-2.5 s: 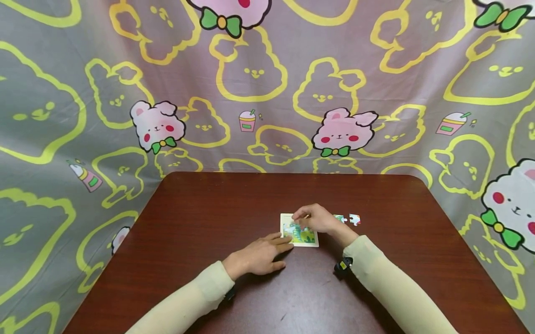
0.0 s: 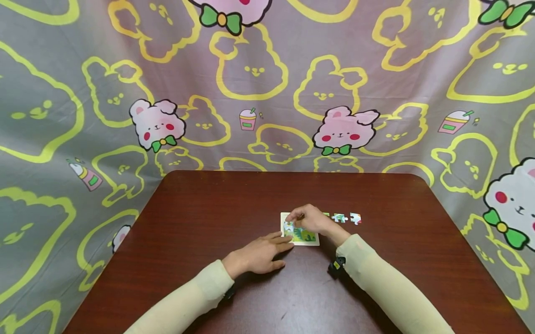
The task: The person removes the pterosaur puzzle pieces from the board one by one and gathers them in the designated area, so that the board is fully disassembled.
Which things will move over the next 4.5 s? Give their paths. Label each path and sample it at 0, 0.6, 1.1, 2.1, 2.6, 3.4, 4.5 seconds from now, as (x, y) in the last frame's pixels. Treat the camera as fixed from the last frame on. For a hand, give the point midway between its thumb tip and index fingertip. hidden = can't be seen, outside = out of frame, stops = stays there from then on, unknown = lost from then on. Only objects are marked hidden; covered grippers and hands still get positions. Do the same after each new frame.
light blue puzzle piece: (288, 226) (289, 226) (296, 225) (321, 228) (328, 230) stops
right hand: (290, 225) (290, 222) (297, 220) (322, 223) (329, 226) (329, 225) (304, 221)

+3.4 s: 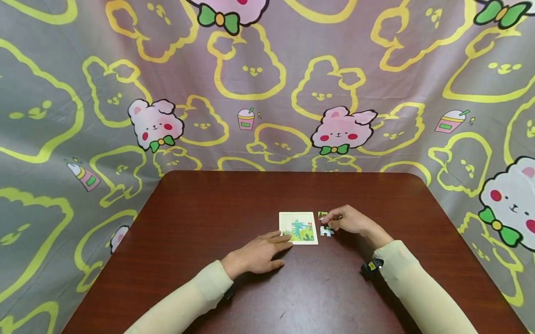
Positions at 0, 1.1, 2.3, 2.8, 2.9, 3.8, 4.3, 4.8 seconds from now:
right hand: (327, 225) (302, 221) (300, 220) stops

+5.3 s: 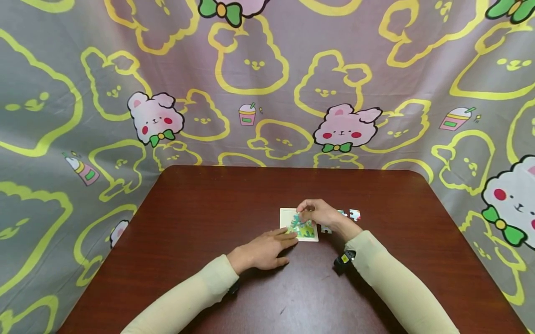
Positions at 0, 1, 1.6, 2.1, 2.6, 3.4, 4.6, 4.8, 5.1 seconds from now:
teal puzzle piece: (297, 221) (317, 219) (331, 223) (341, 226) stops
right hand: (298, 215) (317, 212) (333, 216) (342, 219) (341, 219) (319, 216) (307, 217) stops

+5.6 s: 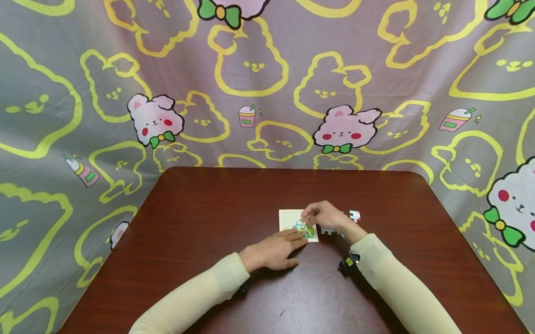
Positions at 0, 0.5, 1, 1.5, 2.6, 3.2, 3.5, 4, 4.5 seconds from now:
green puzzle piece with red spot: (303, 225) (302, 225) (305, 224) (314, 224) (338, 225) (356, 228) (360, 229) stops
left hand: (303, 252) (303, 252) (302, 252) (297, 243) (280, 229) unknown
right hand: (304, 221) (304, 223) (307, 219) (317, 219) (341, 221) (359, 224) (362, 226) (362, 225) (342, 221)

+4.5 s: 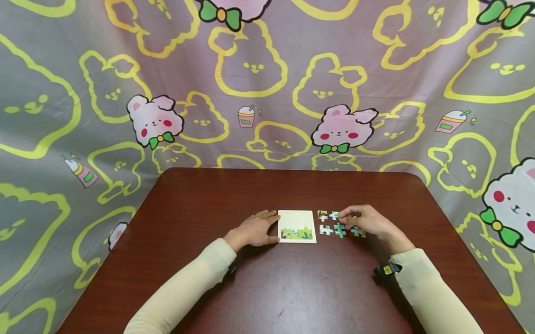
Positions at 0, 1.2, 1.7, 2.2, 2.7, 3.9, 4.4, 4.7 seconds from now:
right hand: (340, 219) (302, 219) (291, 225) stops

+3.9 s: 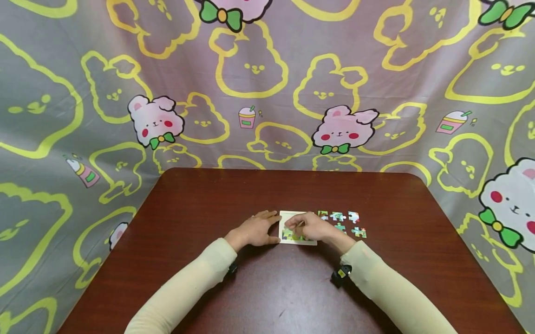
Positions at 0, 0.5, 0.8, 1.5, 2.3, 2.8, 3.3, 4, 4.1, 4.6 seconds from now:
green corner puzzle piece: (288, 235) (288, 235) (288, 235) (287, 235) (288, 235) (287, 234) (295, 232) (312, 234) (315, 236) (325, 244)
right hand: (291, 230) (291, 230) (292, 230) (292, 231) (290, 231) (289, 230) (296, 227) (315, 230) (318, 231) (326, 238)

